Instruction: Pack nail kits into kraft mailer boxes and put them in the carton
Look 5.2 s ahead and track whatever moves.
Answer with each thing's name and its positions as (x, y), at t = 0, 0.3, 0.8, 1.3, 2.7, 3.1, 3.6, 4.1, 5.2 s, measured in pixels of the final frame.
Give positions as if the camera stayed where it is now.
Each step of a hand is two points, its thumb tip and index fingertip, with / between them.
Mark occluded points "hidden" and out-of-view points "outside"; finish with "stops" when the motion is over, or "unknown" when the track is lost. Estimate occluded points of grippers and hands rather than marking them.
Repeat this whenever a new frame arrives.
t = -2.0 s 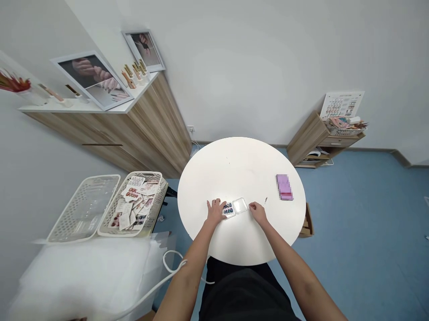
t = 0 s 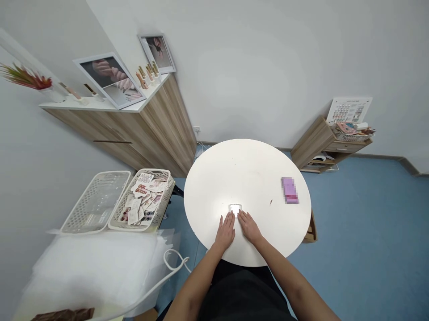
clear plastic nail kit case: (235, 211) (239, 197) (241, 191) (241, 191) (241, 191) (241, 191) (241, 191) (238, 187) (232, 198)
white foam wrap sheet: (94, 267) (94, 267) (94, 267) (94, 267) (184, 217) (216, 208) (220, 203) (218, 197) (219, 199)
left hand: (232, 229)/(236, 214) (231, 220)/(234, 207) (188, 244)/(191, 236) (124, 294)/(118, 282) (191, 238)/(200, 232) (218, 227)/(222, 227) (207, 228)/(213, 217) (232, 234)/(226, 217) (227, 234)/(226, 217)
right hand: (244, 224)/(236, 214) (244, 211)/(240, 200) (222, 208)/(218, 200) (153, 262)/(144, 260) (218, 210)/(207, 209) (246, 216)/(240, 215) (241, 211)/(239, 211) (233, 185)/(241, 184) (232, 203)/(230, 189)

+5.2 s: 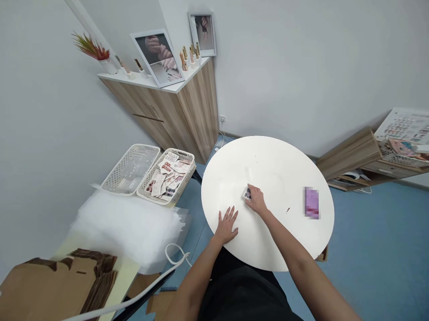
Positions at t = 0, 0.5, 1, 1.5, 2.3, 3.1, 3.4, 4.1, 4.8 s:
clear plastic nail kit case: (247, 194) (236, 209) (238, 214) (237, 214) (236, 207) (234, 211) (235, 211) (233, 213) hidden
white foam wrap sheet: (235, 193) (235, 195) (235, 198) (235, 198) (234, 198) (235, 202) (235, 201) (233, 204) (236, 207)
left hand: (236, 227)/(239, 212) (224, 222)/(229, 217) (224, 222)/(227, 224) (225, 222)/(228, 221) (223, 225)/(227, 226) (225, 220)/(230, 213) (229, 225)/(237, 214) (230, 213)/(234, 210) (232, 216)/(236, 207)
right hand: (247, 199)/(247, 185) (240, 215)/(235, 203) (254, 223)/(250, 222) (244, 220)/(242, 209) (241, 220)/(240, 208) (247, 208)/(247, 210) (246, 210)/(244, 205) (239, 212)/(238, 211) (239, 216)/(237, 207)

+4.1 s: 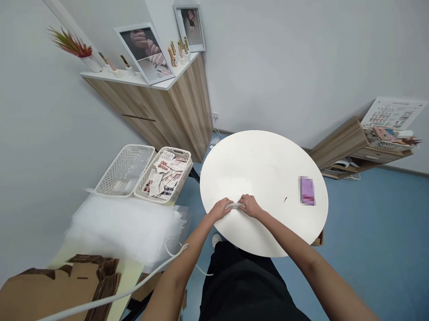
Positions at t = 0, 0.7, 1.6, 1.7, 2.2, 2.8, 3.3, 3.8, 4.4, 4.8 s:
white foam wrap sheet: (233, 198) (235, 200) (236, 194) (236, 193) (236, 193) (238, 193) (237, 193) (236, 194) (251, 188) (255, 188)
left hand: (231, 207)/(234, 203) (233, 209)/(237, 201) (229, 193)/(230, 190) (228, 194)/(228, 188) (224, 200)/(221, 201) (239, 202)/(245, 198) (237, 204)/(243, 200) (234, 204)/(235, 198) (249, 205)/(252, 196) (170, 262)/(164, 253)
right hand: (239, 205)/(238, 204) (239, 209)/(237, 201) (244, 191)/(244, 189) (244, 190)/(244, 187) (248, 195)/(252, 197) (246, 196)/(246, 195) (244, 209)/(238, 196) (239, 203)/(237, 197) (259, 187)/(259, 185) (230, 185)/(230, 179)

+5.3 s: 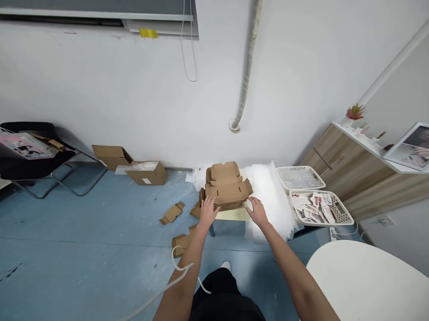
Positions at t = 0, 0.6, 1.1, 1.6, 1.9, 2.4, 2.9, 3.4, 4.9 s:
kraft mailer box: (227, 185) (227, 185) (228, 184) (228, 184) (227, 184) (230, 174) (312, 201) (346, 292) outside
left hand: (218, 206)/(216, 198) (222, 205)/(223, 193) (222, 206)/(224, 193) (221, 199)/(224, 197) (219, 197)/(222, 197) (220, 184)/(223, 182) (298, 217)/(312, 215) (328, 293)/(343, 306) outside
right hand: (247, 206)/(247, 198) (234, 204)/(233, 200) (233, 205)/(234, 197) (235, 197)/(233, 194) (234, 196)/(230, 190) (237, 182)/(232, 180) (326, 226)/(318, 210) outside/(349, 308) outside

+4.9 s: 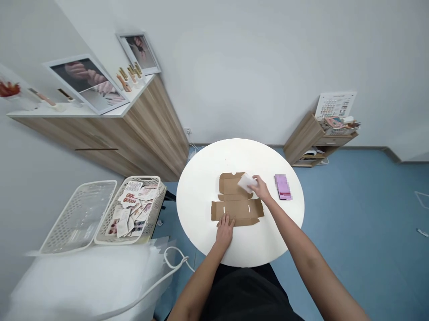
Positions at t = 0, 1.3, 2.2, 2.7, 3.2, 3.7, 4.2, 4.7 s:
white foam wrap sheet: (247, 183) (241, 212) stops
left hand: (227, 227)/(234, 217) (235, 220)/(240, 207) (233, 220)/(238, 206) (234, 223)/(238, 208) (237, 222)/(240, 210) (235, 219)/(241, 204) (236, 221)/(242, 201) (238, 222)/(240, 202)
right hand: (249, 185)/(251, 180) (245, 222)/(238, 209) (242, 214)/(241, 203) (241, 212)/(243, 203) (247, 192)/(249, 188) (251, 197)/(248, 196) (252, 204)/(250, 204) (251, 213)/(249, 209)

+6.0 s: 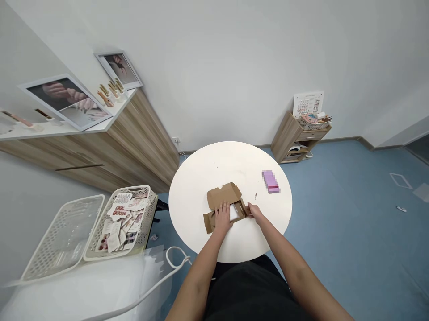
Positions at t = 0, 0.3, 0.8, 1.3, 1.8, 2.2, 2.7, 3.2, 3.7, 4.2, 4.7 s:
white foam wrap sheet: (232, 212) (233, 213) (233, 213) (234, 214) (235, 212) (230, 212) (228, 214) (228, 214) (228, 214) (221, 217) (217, 219)
kraft mailer box: (227, 206) (226, 206) (226, 207) (225, 207) (232, 202) (232, 203) (230, 205) (231, 205) (231, 205) (222, 207) (217, 210)
left hand: (231, 223)/(230, 202) (230, 224)/(229, 203) (231, 225)/(229, 203) (231, 226)/(230, 203) (232, 223)/(236, 200) (220, 218)/(215, 205) (216, 215)/(218, 216) (216, 208)/(221, 202) (206, 212)/(209, 212) (211, 220)/(210, 219) (203, 219)/(204, 222)
right hand: (247, 202)/(245, 209) (238, 209)/(240, 212) (240, 210)/(243, 211) (243, 211)/(243, 211) (237, 223)/(234, 201) (234, 225)/(235, 201) (232, 226)/(234, 204) (233, 226)/(234, 204) (233, 226)/(234, 204) (226, 229)/(224, 206) (223, 231)/(218, 208)

